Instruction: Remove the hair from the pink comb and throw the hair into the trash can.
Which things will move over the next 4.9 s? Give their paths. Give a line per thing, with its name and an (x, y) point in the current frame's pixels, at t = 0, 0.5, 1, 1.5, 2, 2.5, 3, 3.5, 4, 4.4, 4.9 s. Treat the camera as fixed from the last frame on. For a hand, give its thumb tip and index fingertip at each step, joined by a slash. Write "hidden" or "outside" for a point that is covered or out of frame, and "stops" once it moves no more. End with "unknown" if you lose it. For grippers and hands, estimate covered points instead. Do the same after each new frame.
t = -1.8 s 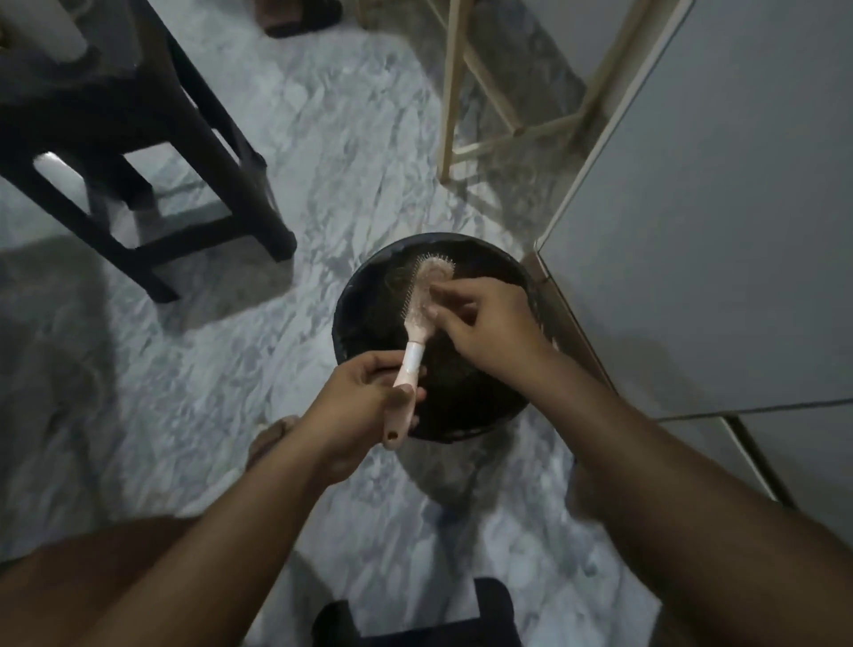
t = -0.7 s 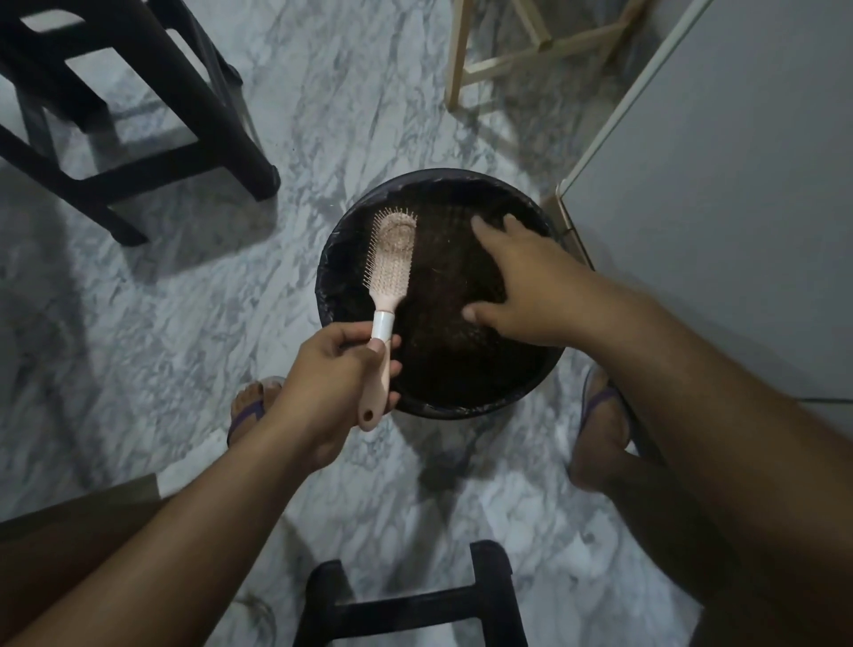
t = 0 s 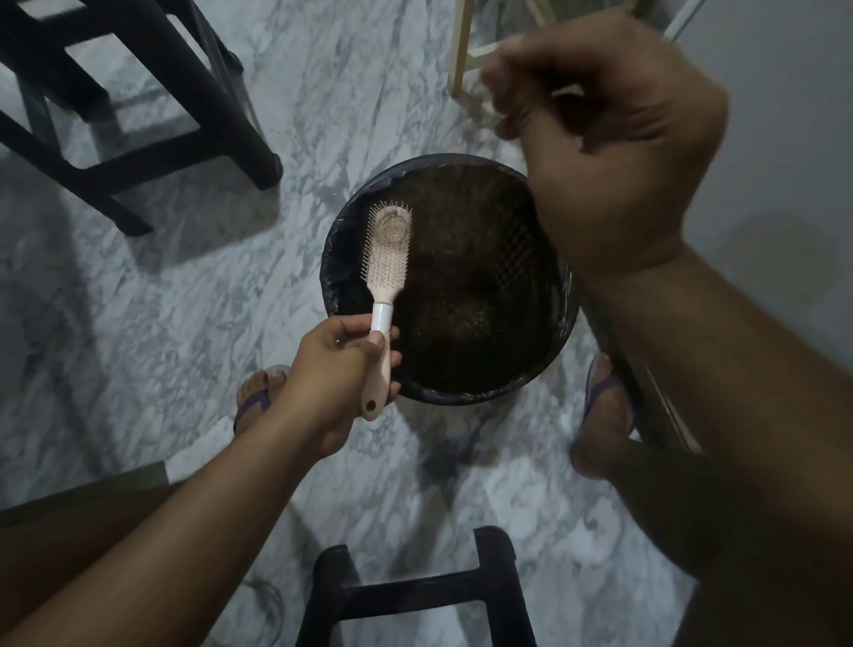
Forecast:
pink hairbrush: (382, 307) (385, 299) (405, 305) (375, 302) (387, 298) (411, 307) (397, 306) (378, 287) (403, 287) (401, 307) (417, 301)
clump of dark hair: (391, 227) (396, 216) (428, 224) (488, 155) hidden hidden hidden hidden hidden hidden hidden
left hand: (377, 333)/(382, 323) (377, 327)/(381, 315) (395, 338)/(400, 322) (370, 331)/(374, 318) (380, 328)/(384, 316) (393, 344)/(402, 329) (387, 341)/(392, 325) (367, 322)/(372, 308) (385, 331)/(395, 312) (389, 340)/(393, 324) (404, 339)/(411, 321)
right hand: (499, 69)/(505, 65) (469, 284)/(487, 260) (432, 228)/(439, 225) (488, 138)/(489, 146) (452, 235)/(480, 209) (449, 227)/(433, 212) (539, 52)/(527, 57) (522, 316)/(517, 300) (445, 207)/(440, 191) (489, 115)/(489, 109) (433, 223)/(440, 201)

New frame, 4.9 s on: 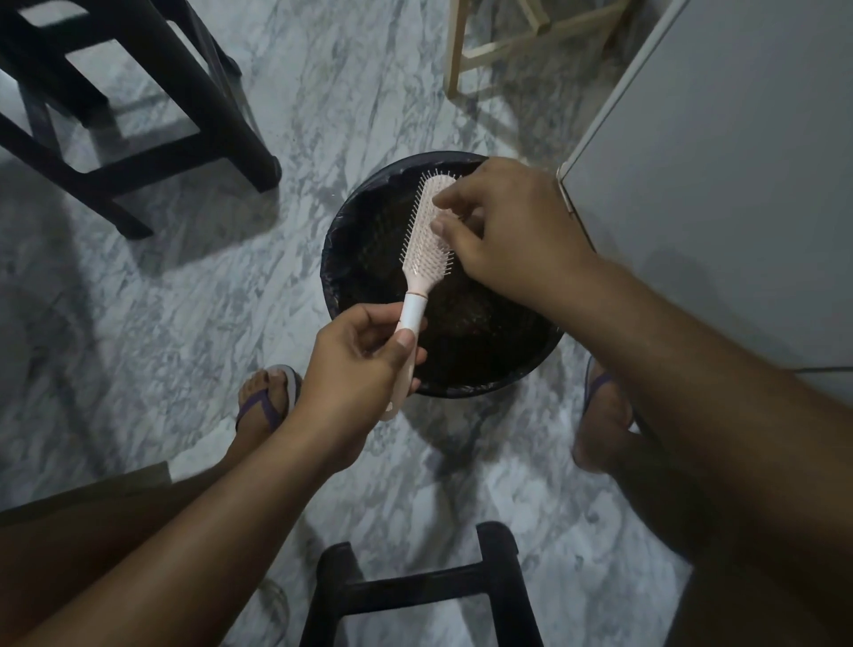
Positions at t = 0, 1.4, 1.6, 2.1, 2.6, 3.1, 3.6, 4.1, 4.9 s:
pink hairbrush: (416, 293) (389, 262) (355, 210) (381, 265) (392, 270) (413, 304) (415, 298) (403, 284) (421, 303)
left hand: (404, 330)/(411, 313) (377, 310)/(382, 285) (350, 276)/(352, 249) (372, 308)/(375, 288) (382, 312)/(384, 293) (398, 343)/(406, 317) (402, 344)/(407, 318) (392, 335)/(396, 306) (414, 358)/(418, 320)
right hand: (431, 216)/(437, 196) (425, 235)/(417, 255) (471, 324)/(474, 323) (435, 248)/(425, 232) (464, 206)/(458, 165) (428, 236)/(436, 217) (522, 84)/(511, 100) (427, 229)/(438, 200) (456, 196)/(462, 184)

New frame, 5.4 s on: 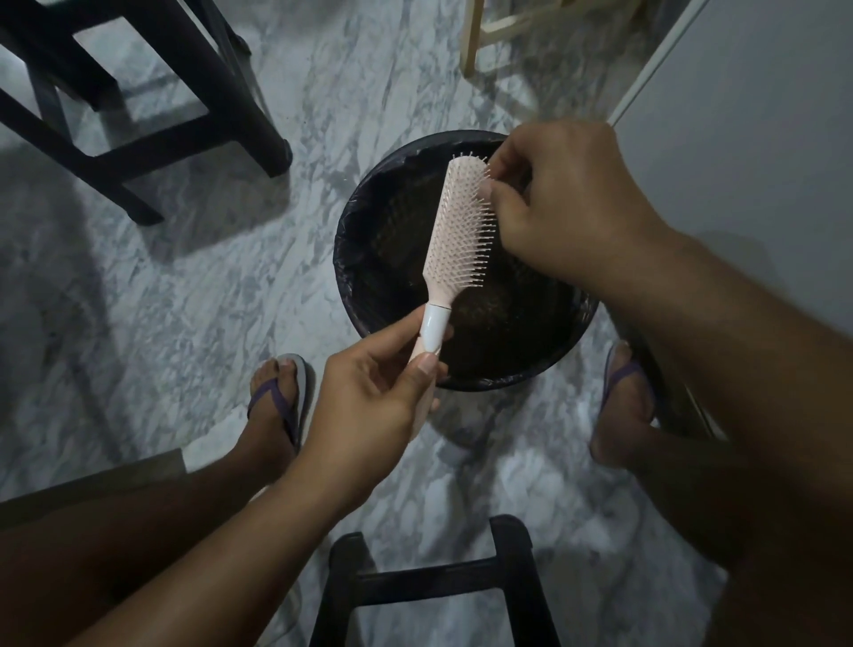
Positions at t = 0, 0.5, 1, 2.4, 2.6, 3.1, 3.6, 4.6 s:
pink hairbrush: (441, 296) (451, 286) (424, 279) (423, 281) (428, 280) (420, 284) (426, 283) (416, 299)
left hand: (430, 355)/(438, 309) (437, 355)/(451, 309) (417, 330)/(432, 296) (419, 333)/(426, 298) (424, 333)/(431, 298) (414, 334)/(420, 294) (423, 332)/(430, 298) (412, 343)/(422, 312)
right hand: (484, 175)/(490, 175) (444, 183)/(460, 121) (443, 253)/(432, 224) outside/(598, 36) (486, 135)/(489, 105) (427, 228)/(425, 201) outside/(485, 21) (537, 70)/(508, 84)

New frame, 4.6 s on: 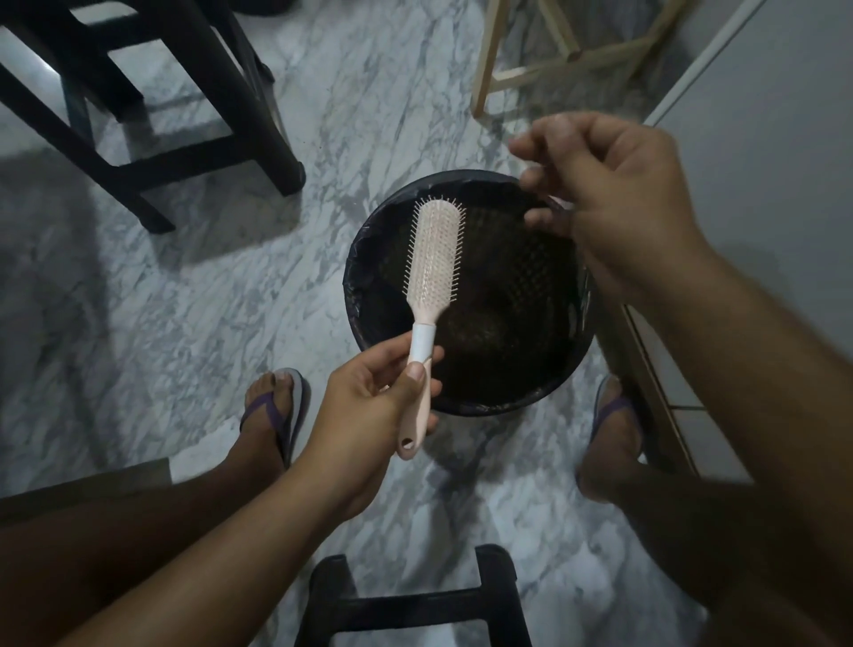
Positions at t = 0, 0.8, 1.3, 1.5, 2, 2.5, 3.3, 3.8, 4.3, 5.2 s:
pink hairbrush: (424, 324) (433, 324) (439, 324) (443, 323) (446, 343) (443, 330) (448, 332) (437, 322) (434, 317) (436, 336)
left hand: (418, 366)/(429, 336) (425, 369)/(436, 337) (433, 368)/(441, 334) (434, 370)/(444, 333) (441, 387)/(450, 352) (436, 372)/(446, 340) (439, 377)/(451, 346) (433, 362)/(441, 330) (431, 360)/(440, 329) (431, 375)/(441, 345)
right hand: (548, 131)/(521, 141) (467, 243)/(462, 238) (504, 196)/(499, 189) (478, 222)/(481, 206) (479, 232)/(474, 231) (474, 227)/(482, 226) (480, 220)/(487, 231) (457, 260)/(457, 253) (504, 185)/(491, 196) (465, 218)/(475, 248)

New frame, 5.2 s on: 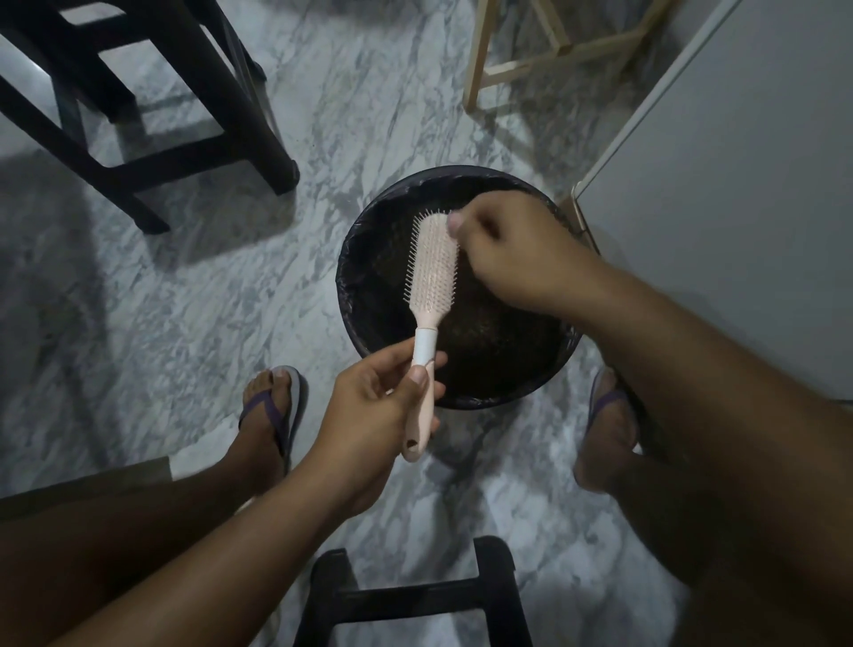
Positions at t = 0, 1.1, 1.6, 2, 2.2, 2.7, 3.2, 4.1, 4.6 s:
pink hairbrush: (426, 331) (431, 312) (434, 308) (443, 298) (429, 307) (438, 336) (437, 321) (422, 308) (427, 322)
left hand: (422, 370)/(431, 339) (424, 353)/(436, 317) (427, 356)/(439, 320) (431, 350)/(441, 311) (422, 356)/(429, 318) (433, 377)/(446, 334) (431, 369)/(440, 316) (420, 348)/(431, 311) (426, 361)/(434, 319)
right hand: (452, 214)/(463, 244) (426, 262)/(440, 251) (458, 215)/(463, 184) (537, 129)/(511, 154) (456, 210)/(464, 191) (455, 259)/(462, 249) (472, 227)/(477, 213) (452, 215)/(457, 218) (433, 270)/(429, 259)

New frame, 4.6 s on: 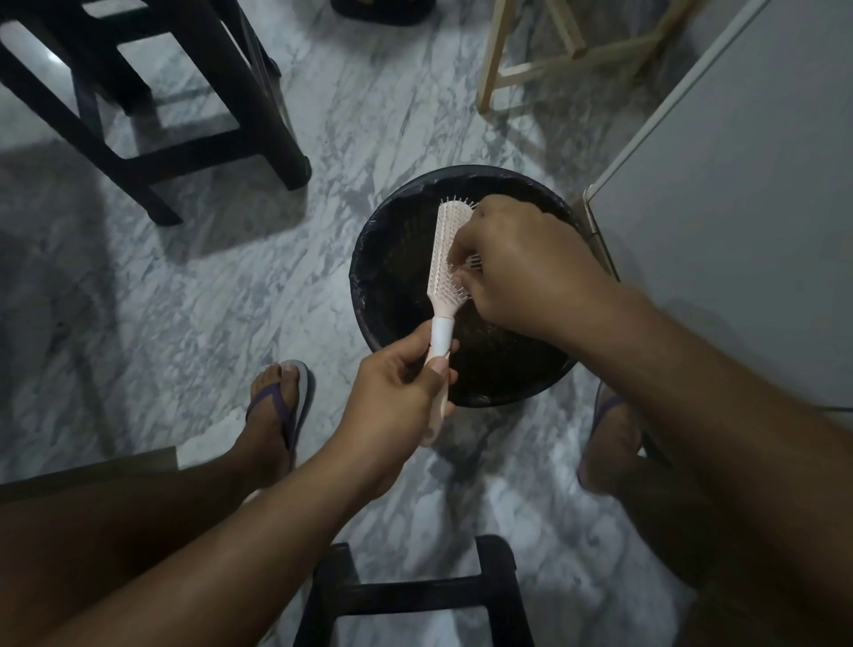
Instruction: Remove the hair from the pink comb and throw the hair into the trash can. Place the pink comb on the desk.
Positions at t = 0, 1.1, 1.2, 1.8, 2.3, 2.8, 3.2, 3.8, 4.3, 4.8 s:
pink hairbrush: (443, 319) (442, 306) (441, 306) (449, 300) (427, 288) (452, 325) (466, 341) hidden hidden hidden
left hand: (441, 357)/(450, 316) (439, 344)/(451, 307) (437, 348)/(447, 304) (443, 346)/(460, 309) (425, 334)/(437, 299) (441, 361)/(460, 341) (453, 383)/(473, 356) unknown
right hand: (451, 267)/(447, 256) (450, 258)/(441, 244) (458, 263)/(446, 245) (469, 227)/(461, 221) (525, 275)/(525, 279) (478, 230)/(479, 225) (506, 257)/(508, 254) unknown

